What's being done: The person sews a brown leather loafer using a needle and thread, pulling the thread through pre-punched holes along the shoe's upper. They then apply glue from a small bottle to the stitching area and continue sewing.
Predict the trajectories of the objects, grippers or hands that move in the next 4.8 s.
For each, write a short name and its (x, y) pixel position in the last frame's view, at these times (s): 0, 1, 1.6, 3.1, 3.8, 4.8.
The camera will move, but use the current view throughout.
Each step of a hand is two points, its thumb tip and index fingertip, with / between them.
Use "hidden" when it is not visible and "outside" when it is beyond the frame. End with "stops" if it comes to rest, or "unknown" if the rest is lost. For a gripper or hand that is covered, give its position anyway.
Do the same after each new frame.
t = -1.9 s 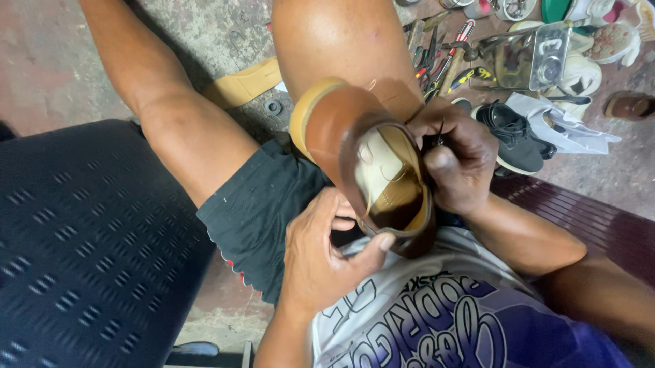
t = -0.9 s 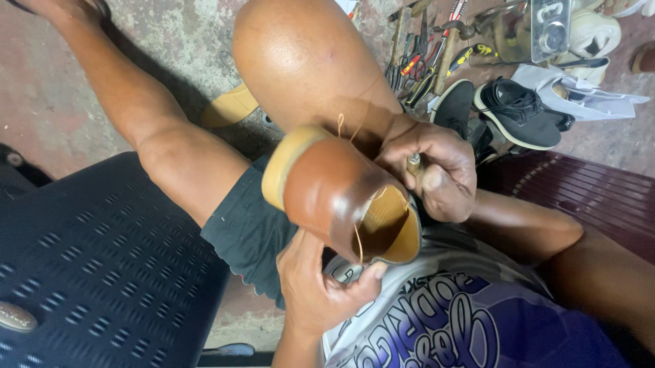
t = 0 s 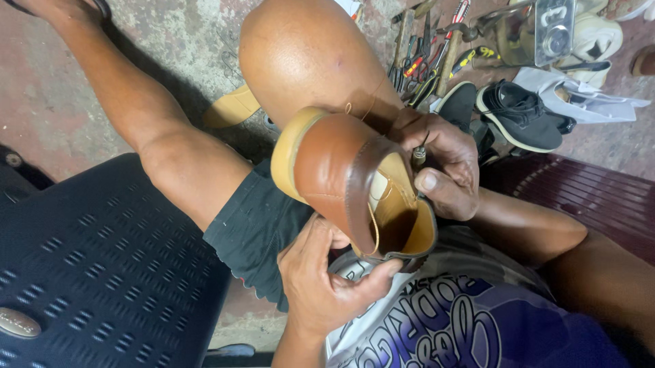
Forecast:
brown leather loafer: (353, 186) (349, 181) (343, 184) (336, 196) (350, 199) (412, 223)
wooden-handled stitching awl: (419, 155) (416, 151) (414, 147) (410, 151) (406, 133) (432, 133)
tan sewing thread: (375, 225) (372, 219) (343, 204) (353, 149) (382, 164) (389, 155)
left hand: (399, 256)/(359, 223) (401, 252)/(358, 224) (387, 246)/(348, 222) (316, 228)/(315, 181) (323, 221)/(338, 200) (389, 157)/(387, 131)
right hand: (423, 178)/(401, 155) (421, 176)/(397, 151) (401, 168)/(385, 149) (373, 156)/(371, 134) (397, 148)/(399, 154) (402, 144)/(406, 144)

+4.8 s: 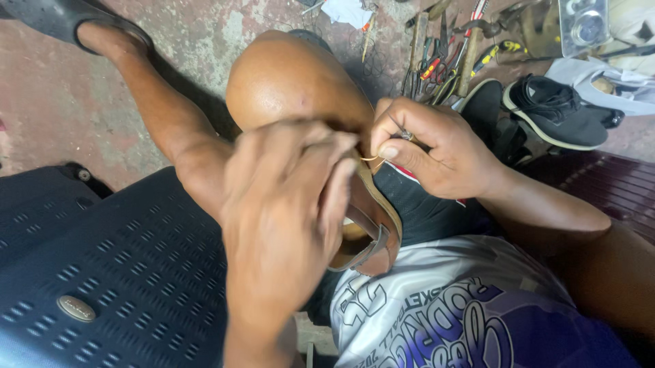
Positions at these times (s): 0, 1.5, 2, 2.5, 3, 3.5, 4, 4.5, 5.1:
brown leather loafer: (370, 220) (372, 229) (372, 230) (376, 230) (379, 221) (374, 232) (386, 237) (389, 236) (384, 223)
wooden-handled stitching awl: (407, 135) (406, 134) (407, 131) (401, 140) (412, 159) (445, 142) hidden hidden hidden
tan sewing thread: (370, 158) (371, 159) (371, 155) (361, 154) (371, 170) (387, 167) (363, 179) (405, 123) (367, 189)
left hand: (347, 162)/(342, 139) (359, 170)/(358, 156) (357, 167)/(353, 154) (349, 172)/(345, 160) (352, 198)/(364, 147) (358, 173)/(375, 121) (385, 186)/(373, 84) (388, 193)/(370, 96) (394, 188)/(365, 89)
right hand: (379, 148)/(384, 148) (375, 144)/(379, 142) (377, 172)/(375, 135) (375, 156)/(381, 157) (384, 178)/(384, 168) (416, 163)/(422, 167) (368, 172)/(374, 161) (430, 117)/(432, 101) (385, 166)/(368, 141)

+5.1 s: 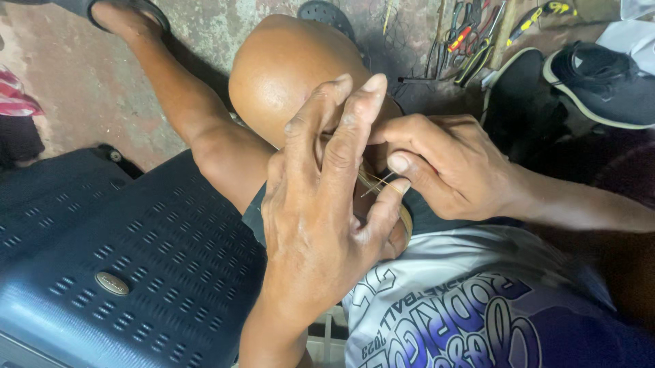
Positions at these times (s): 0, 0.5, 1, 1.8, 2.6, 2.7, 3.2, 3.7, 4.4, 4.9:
brown leather loafer: (391, 227) (341, 200) (333, 195) (332, 197) (317, 204) (314, 203) (311, 207) (319, 198) (313, 200) (318, 192)
wooden-handled stitching awl: hidden (408, 152) (380, 141) (379, 137) (410, 156) (370, 164) (331, 165) (351, 145) (342, 153) (367, 134)
tan sewing thread: (377, 184) (365, 161) (338, 167) (245, 246) (316, 183) (318, 186) (318, 179) (311, 168) (314, 124) (317, 79)
left hand: (404, 187)/(371, 80) (277, 252)/(269, 241) (326, 215)/(316, 225) (214, 261)/(197, 269) (326, 203)/(313, 187) (329, 208)/(317, 189) (311, 202)/(298, 183) (319, 195)/(312, 188) (322, 197)/(316, 183) (314, 210)/(312, 194)
right hand: (397, 159)/(378, 132) (372, 212)/(347, 126) (335, 200)/(308, 132) (338, 193)/(315, 129) (382, 217)/(334, 107) (350, 244)/(296, 135) (316, 220)/(273, 158) (338, 166)/(356, 148) (306, 166)/(329, 169) (333, 129)/(351, 141)

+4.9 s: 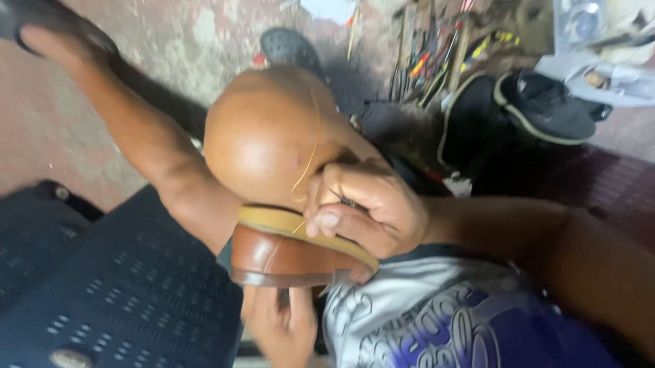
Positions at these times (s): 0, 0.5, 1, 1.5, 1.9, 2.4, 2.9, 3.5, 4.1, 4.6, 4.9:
brown leather loafer: (299, 250) (294, 251) (258, 228) (228, 180) (223, 169) (236, 164) (224, 209) (273, 291) (285, 308) (296, 292) (310, 278)
wooden-handled stitching awl: (346, 200) (324, 158) (336, 107) (341, 85) (343, 76) stops
tan sewing thread: (305, 189) (283, 245) (267, 173) (179, 122) (271, 148) (268, 150) (275, 194) (287, 270) (287, 270) (287, 270) outside
small white glue bottle: hidden hidden hidden outside outside outside (355, 65) outside outside (354, 341) (349, 296)
left hand: (297, 271)/(292, 252) (293, 260)/(271, 236) (218, 236)/(232, 211) (185, 186)/(199, 169) (175, 179)/(192, 165) (185, 174)/(204, 161) (177, 232)/(190, 205) (224, 333)/(228, 291) (251, 331)/(253, 285) (273, 330)/(276, 291) (337, 342)/(333, 314)
right hand: (318, 215)/(335, 221) (325, 191)/(331, 203) (402, 37)/(388, 42) (361, 66)/(368, 51) (346, 26)/outside outside (384, 25)/(382, 34) (384, 315)/(377, 288) (348, 315)/(356, 286) (345, 271)/(333, 248) (345, 244)/(334, 226)

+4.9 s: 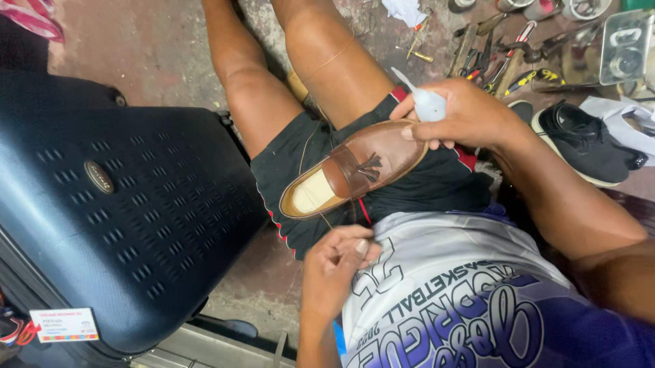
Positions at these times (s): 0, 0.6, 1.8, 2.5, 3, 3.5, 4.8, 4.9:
brown leather loafer: (353, 169) (363, 136) (384, 118) (368, 105) (369, 90) (355, 106) (364, 101) (363, 99)
tan sewing thread: (325, 220) (343, 177) (350, 68) (347, 65) (347, 145) (340, 141) (356, 158) (359, 159)
small white glue bottle: (428, 104) (414, 59) (421, 11) (416, 23) (424, 39) (418, 42) (400, 93) (405, 84)
left hand: (360, 236)/(360, 221) (313, 171)/(311, 155) (404, 184)/(324, 124) (383, 148)/(359, 134) (363, 136)/(354, 119) (358, 138)/(356, 114) (342, 147)/(344, 148) (366, 141)/(350, 141)
right hand: (407, 132)/(398, 121) (401, 95)/(393, 89) (424, 46)/(408, 41) (400, 51)/(394, 44) (394, 41)/(402, 59) (427, 93)/(421, 93) (401, 129)/(378, 138) (414, 117)/(387, 119)

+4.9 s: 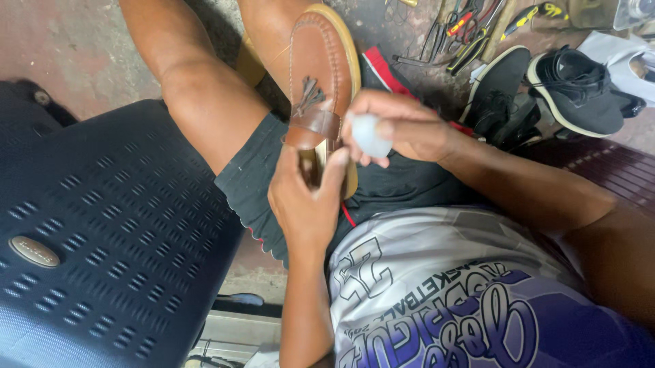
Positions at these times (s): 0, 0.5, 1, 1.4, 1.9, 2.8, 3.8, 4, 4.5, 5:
brown leather loafer: (321, 97) (321, 109) (296, 124) (289, 126) (290, 126) (290, 122) (286, 124) (292, 134) (305, 134) (305, 139)
tan sewing thread: (327, 154) (345, 156) (336, 181) (337, 181) (338, 178) (340, 173) (335, 170) (329, 169) (323, 158) (304, 143)
small white glue bottle: (369, 135) (405, 106) (397, 127) (390, 128) (383, 129) (375, 126) (407, 83) (400, 81) (375, 91) (379, 139)
left hand: (331, 151)/(312, 148) (333, 139)/(336, 161) (312, 170)/(330, 176) (313, 169)/(329, 178) (314, 168)/(330, 177) (314, 163)/(330, 174) (309, 159)/(324, 176) (301, 154)/(317, 165) (326, 163)/(324, 163) (233, 214)/(245, 203)
right hand: (385, 123)/(354, 120) (398, 121)/(397, 88) (390, 140)/(390, 106) (383, 137)/(384, 110) (379, 134)/(378, 111) (375, 131)/(370, 117) (399, 102)/(407, 68) (392, 97)/(397, 68) (371, 105)/(369, 75) (380, 157)/(367, 123)

